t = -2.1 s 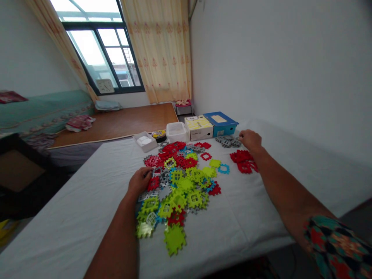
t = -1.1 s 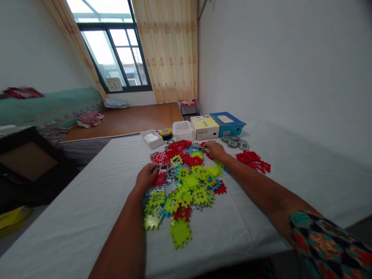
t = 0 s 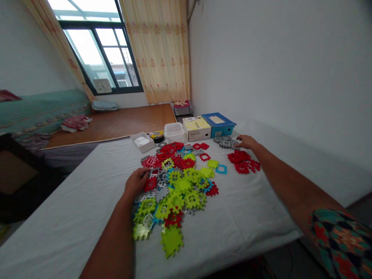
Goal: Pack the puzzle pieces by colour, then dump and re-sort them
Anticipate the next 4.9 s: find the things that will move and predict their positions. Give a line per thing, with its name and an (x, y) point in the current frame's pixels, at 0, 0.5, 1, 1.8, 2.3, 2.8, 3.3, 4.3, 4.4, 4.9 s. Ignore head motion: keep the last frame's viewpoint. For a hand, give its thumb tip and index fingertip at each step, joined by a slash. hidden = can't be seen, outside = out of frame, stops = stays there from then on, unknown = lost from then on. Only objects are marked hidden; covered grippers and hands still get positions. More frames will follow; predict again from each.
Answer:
grey puzzle piece: hidden hidden (198, 151) (227, 131) hidden hidden hidden hidden hidden hidden
grey puzzle piece: hidden hidden hidden hidden hidden (191, 144) (206, 143) hidden hidden hidden
grey puzzle piece: hidden hidden hidden hidden hidden hidden hidden (196, 152) (197, 151) (219, 140)
right hand: (235, 146)/(236, 140) (236, 144)/(236, 137) (202, 155)/(199, 150) (225, 133)/(225, 133) (199, 143)/(199, 142) (195, 145)/(193, 143) (210, 141)/(210, 140) (197, 158)/(195, 152) (199, 155)/(197, 149) (220, 140)/(222, 138)

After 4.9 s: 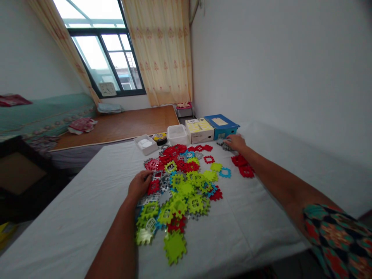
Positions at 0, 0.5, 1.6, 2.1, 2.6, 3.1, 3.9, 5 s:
green square frame piece: hidden hidden (208, 179) (258, 146) (254, 144) stops
left hand: (151, 175)/(153, 173) (150, 175)/(153, 173) (149, 173)/(151, 171) (150, 174)/(151, 172) (149, 174)/(150, 173) (149, 175)/(150, 173) (144, 174)/(149, 169) (153, 164)/(153, 161)
right hand: (223, 142)/(225, 140) (206, 162)/(205, 155) (205, 184)/(205, 181) (259, 142)/(259, 142) (261, 150)/(256, 147) (252, 147)/(252, 143) (228, 161)/(224, 155) (206, 163)/(204, 163)

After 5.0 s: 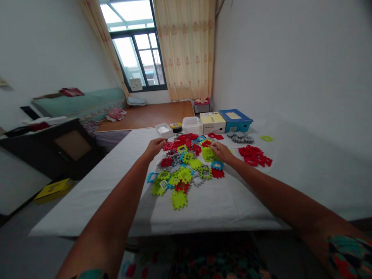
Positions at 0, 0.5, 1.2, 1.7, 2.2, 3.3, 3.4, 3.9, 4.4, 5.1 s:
green toothed puzzle piece: hidden hidden hidden hidden hidden (213, 139) (216, 133) (240, 130) (266, 133) (261, 133)
heap of mixed puzzle pieces: (186, 162) (191, 161) (190, 163) (195, 162) (192, 156) (191, 151) (191, 151) (194, 152) stops
left hand: (168, 142)/(168, 142) (187, 155)/(187, 144) (169, 188)/(167, 165) (185, 174)/(187, 156) (196, 179)/(200, 167) (202, 167)/(208, 159) (191, 162)/(193, 148) (191, 172)/(192, 155) (168, 141)/(167, 139) (188, 155)/(189, 146)
right hand: (212, 148)/(210, 149) (216, 151)/(214, 151) (217, 158)/(214, 158) (217, 155)/(216, 151) (210, 162)/(211, 163) (211, 138)/(214, 141) (216, 133)/(217, 136) (241, 129)/(242, 130) (272, 134)/(272, 134) (230, 138)/(227, 136)

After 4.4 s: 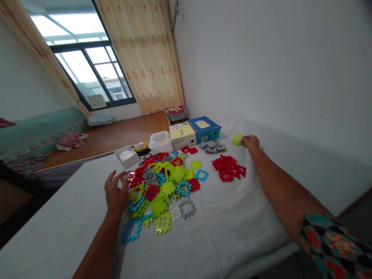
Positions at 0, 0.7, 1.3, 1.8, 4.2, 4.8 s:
green toothed puzzle piece: (237, 139) (231, 143) (231, 143) (231, 143) hidden hidden
left hand: (127, 176)/(126, 172) (156, 188)/(156, 175) (151, 187)/(151, 175) (135, 192)/(141, 184) (174, 200)/(174, 186) (170, 189)/(174, 186)
right hand: (243, 138)/(243, 138) (202, 154)/(199, 151) (187, 177)/(183, 173) (188, 174)/(185, 171) (221, 141)/(218, 135) (177, 185)/(174, 184)

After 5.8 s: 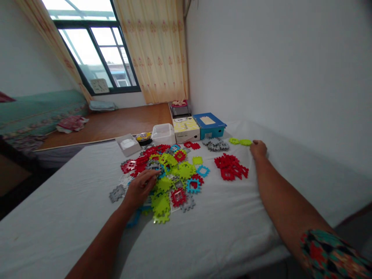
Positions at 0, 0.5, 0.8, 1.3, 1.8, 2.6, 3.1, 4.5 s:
green toothed puzzle piece: hidden (161, 187) (161, 187) (171, 177) (231, 138) (231, 144) (231, 151) hidden
left hand: (155, 178)/(160, 174) (164, 189)/(166, 181) (165, 191)/(166, 185) (162, 181)/(166, 175) (162, 183)/(168, 176) (161, 204)/(166, 191) (162, 199)/(166, 185) (164, 187)/(169, 184)
right hand: (252, 144)/(250, 141) (241, 140)/(238, 135) (216, 146)/(210, 142) (179, 182)/(174, 174) (234, 137)/(235, 134) (229, 144)/(225, 140) (189, 170)/(186, 168) unknown

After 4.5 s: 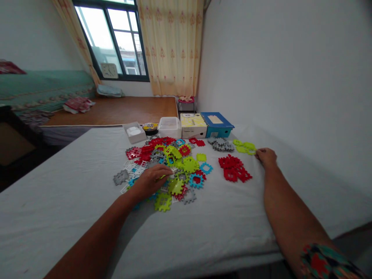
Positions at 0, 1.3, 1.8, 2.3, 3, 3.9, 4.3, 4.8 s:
green toothed puzzle piece: (167, 175) (179, 177) (228, 140) (247, 147) hidden hidden hidden hidden
solid green puzzle piece: hidden hidden hidden hidden (161, 179) (164, 173) (190, 162) (222, 155)
left hand: (168, 177)/(173, 175) (177, 189)/(180, 171) (171, 178)/(177, 167) (159, 166)/(163, 161) (167, 186)/(167, 178) (166, 171)/(165, 169) (175, 173)/(175, 166) (165, 168)/(167, 165)

